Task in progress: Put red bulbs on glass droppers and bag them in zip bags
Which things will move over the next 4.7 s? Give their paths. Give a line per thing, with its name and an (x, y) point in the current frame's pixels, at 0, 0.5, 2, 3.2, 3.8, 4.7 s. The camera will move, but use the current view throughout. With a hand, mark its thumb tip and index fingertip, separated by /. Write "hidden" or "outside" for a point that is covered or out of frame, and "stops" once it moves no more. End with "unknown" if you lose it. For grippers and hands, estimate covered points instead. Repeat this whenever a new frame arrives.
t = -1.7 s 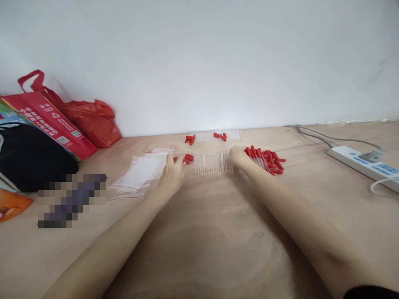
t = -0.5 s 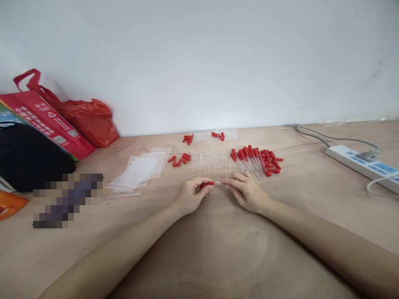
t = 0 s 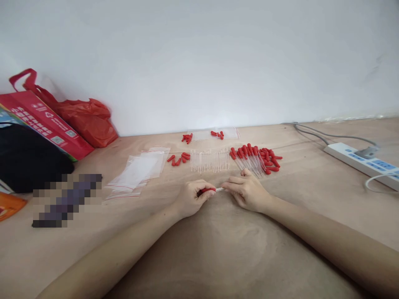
red rubber bulb: (209, 189) (208, 192) (232, 153) stops
red rubber bulb: hidden hidden hidden (183, 151) (203, 184) (208, 190)
glass dropper tube: hidden hidden hidden hidden (216, 182) (219, 190)
left hand: (213, 192)/(216, 193) (215, 194)/(215, 194) (200, 177)/(197, 180) (189, 157)/(187, 154) (209, 186)/(212, 185) (209, 191)/(213, 194)
right hand: (229, 189)/(221, 189) (226, 191)/(219, 194) (230, 159)/(233, 159) (236, 159)/(242, 162) (229, 188)/(219, 186) (227, 192)/(223, 194)

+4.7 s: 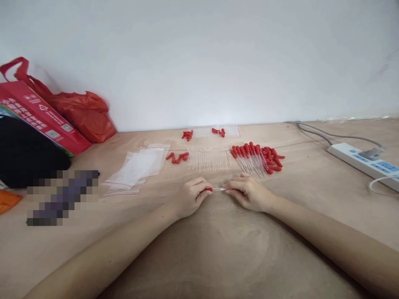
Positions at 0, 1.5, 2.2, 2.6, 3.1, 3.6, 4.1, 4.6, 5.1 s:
red rubber bulb: (208, 189) (210, 189) (230, 151) stops
red rubber bulb: hidden hidden hidden hidden (177, 145) (186, 156) (203, 177) (206, 179) (206, 186)
glass dropper tube: hidden hidden hidden hidden hidden (229, 157) (224, 175) (219, 180) (219, 186)
left hand: (210, 190)/(214, 193) (213, 191)/(214, 192) (207, 188)/(209, 184) (207, 188)/(209, 185) (178, 147)/(180, 146) (195, 159)/(191, 157) (203, 180)/(208, 177) (209, 184)/(211, 182) (210, 188)/(213, 189)
right hand: (228, 192)/(224, 193) (226, 190)/(227, 191) (233, 157)/(233, 157) (229, 157)/(231, 160) (228, 159)/(228, 159) (240, 171)/(231, 157) (231, 181)/(228, 183) (228, 185)/(223, 185) (228, 187)/(223, 188)

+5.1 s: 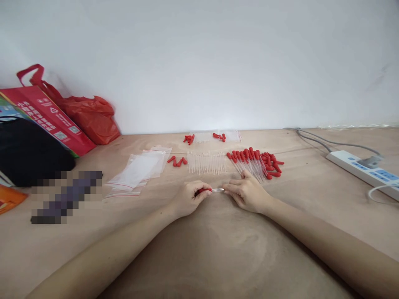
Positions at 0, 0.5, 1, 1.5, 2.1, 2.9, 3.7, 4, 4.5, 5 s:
red rubber bulb: (206, 189) (206, 194) (207, 193) (233, 155) (228, 154) hidden hidden hidden hidden hidden
glass dropper tube: (219, 190) (218, 194) (219, 192) (239, 163) hidden hidden hidden hidden hidden hidden
red rubber bulb: hidden hidden hidden hidden hidden (169, 151) (205, 179) (205, 182) (206, 182) (206, 189)
glass dropper tube: hidden hidden hidden hidden hidden hidden (220, 178) (218, 181) (219, 182) (218, 188)
left hand: (209, 192)/(212, 193) (212, 196)/(213, 198) (212, 195)/(214, 195) (208, 192)/(209, 184) (209, 192)/(209, 190) (172, 155)/(175, 154) (209, 184)/(201, 182) (210, 187)/(203, 181) (210, 187)/(211, 183) (210, 192)/(214, 189)
right hand: (227, 191)/(222, 192) (225, 195)/(223, 198) (223, 195)/(222, 197) (236, 163)/(235, 160) (226, 162)/(226, 164) (223, 161)/(223, 162) (228, 184)/(221, 181) (227, 186)/(221, 184) (226, 187)/(219, 183) (229, 190)/(220, 187)

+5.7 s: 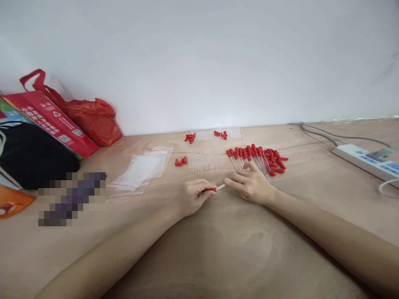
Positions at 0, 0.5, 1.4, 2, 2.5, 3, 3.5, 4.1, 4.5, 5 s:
red rubber bulb: (211, 189) (210, 191) (211, 183) (231, 152) (224, 154) hidden hidden (224, 154) stops
glass dropper tube: (221, 187) (222, 190) (224, 184) hidden hidden hidden hidden (230, 165) stops
red rubber bulb: hidden hidden hidden hidden hidden (176, 164) (174, 157) (207, 183) (208, 184) (212, 191)
glass dropper tube: hidden hidden hidden hidden hidden hidden (223, 148) (221, 179) (221, 183) (222, 190)
left hand: (215, 191)/(218, 192) (215, 193)/(217, 192) (213, 187)/(215, 177) (212, 189)/(213, 186) (185, 165)/(189, 164) (176, 164)/(182, 163) (174, 163)/(177, 154) (213, 185)/(213, 186) (213, 186)/(215, 186) (216, 194)/(216, 195)
right hand: (233, 183)/(226, 183) (227, 190)/(228, 194) (227, 185)/(230, 188) (235, 157)/(233, 157) (222, 157)/(224, 158) (219, 159)/(221, 156) (224, 156)/(225, 156) (233, 183)/(224, 179) (230, 187)/(222, 184) (231, 190)/(225, 192)

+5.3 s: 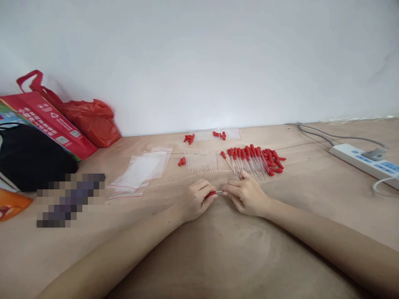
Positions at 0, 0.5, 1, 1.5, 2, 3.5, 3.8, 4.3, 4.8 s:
red rubber bulb: (211, 194) (214, 194) (213, 178) (225, 152) stops
glass dropper tube: (221, 193) (221, 194) (225, 182) hidden hidden hidden hidden hidden hidden
red rubber bulb: hidden hidden hidden hidden (178, 163) (210, 180) (209, 178) (209, 184) (208, 189)
glass dropper tube: hidden hidden hidden hidden hidden (222, 179) (221, 178) (220, 184) (221, 187)
left hand: (217, 195)/(216, 197) (217, 195)/(218, 197) (209, 181)/(209, 171) (183, 167)/(186, 159) (178, 166)/(183, 162) (209, 183)/(214, 182) (208, 182)/(213, 180) (211, 185)/(214, 187) (214, 190)/(214, 191)
right hand: (226, 193)/(225, 197) (223, 194)/(224, 200) (228, 182)/(225, 186) (228, 158)/(227, 156) (226, 158)/(228, 157) (232, 183)/(225, 181) (231, 183)/(225, 182) (229, 186)/(222, 186) (229, 188)/(223, 189)

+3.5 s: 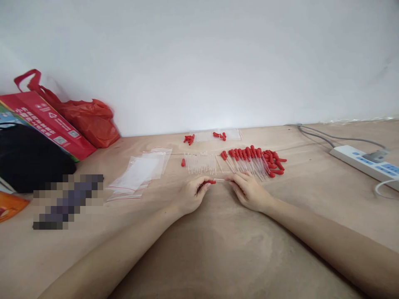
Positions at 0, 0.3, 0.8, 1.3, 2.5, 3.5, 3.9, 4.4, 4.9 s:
red rubber bulb: (210, 181) (209, 180) (209, 186) (209, 190) (226, 156) hidden hidden hidden hidden
glass dropper tube: (222, 180) (221, 180) (220, 185) (221, 189) (231, 165) hidden hidden hidden hidden
red rubber bulb: (183, 162) (183, 162) (183, 162) (183, 162) hidden (181, 165) (208, 181) (209, 182) (211, 191)
glass dropper tube: hidden hidden hidden hidden hidden (218, 155) (220, 181) (219, 183) (221, 190)
left hand: (210, 184)/(214, 183) (209, 184)/(213, 182) (212, 187)/(215, 189) (214, 192)/(215, 193) (186, 169)/(188, 161) (184, 167)/(183, 160) (212, 185)/(214, 182) (211, 185)/(215, 184) (213, 194)/(217, 195)
right hand: (233, 185)/(225, 182) (232, 185)/(225, 184) (230, 188)/(223, 187) (230, 189)/(223, 191) (233, 160)/(234, 165) (222, 161)/(224, 160) (234, 187)/(223, 183) (230, 189)/(220, 184) (229, 191)/(222, 191)

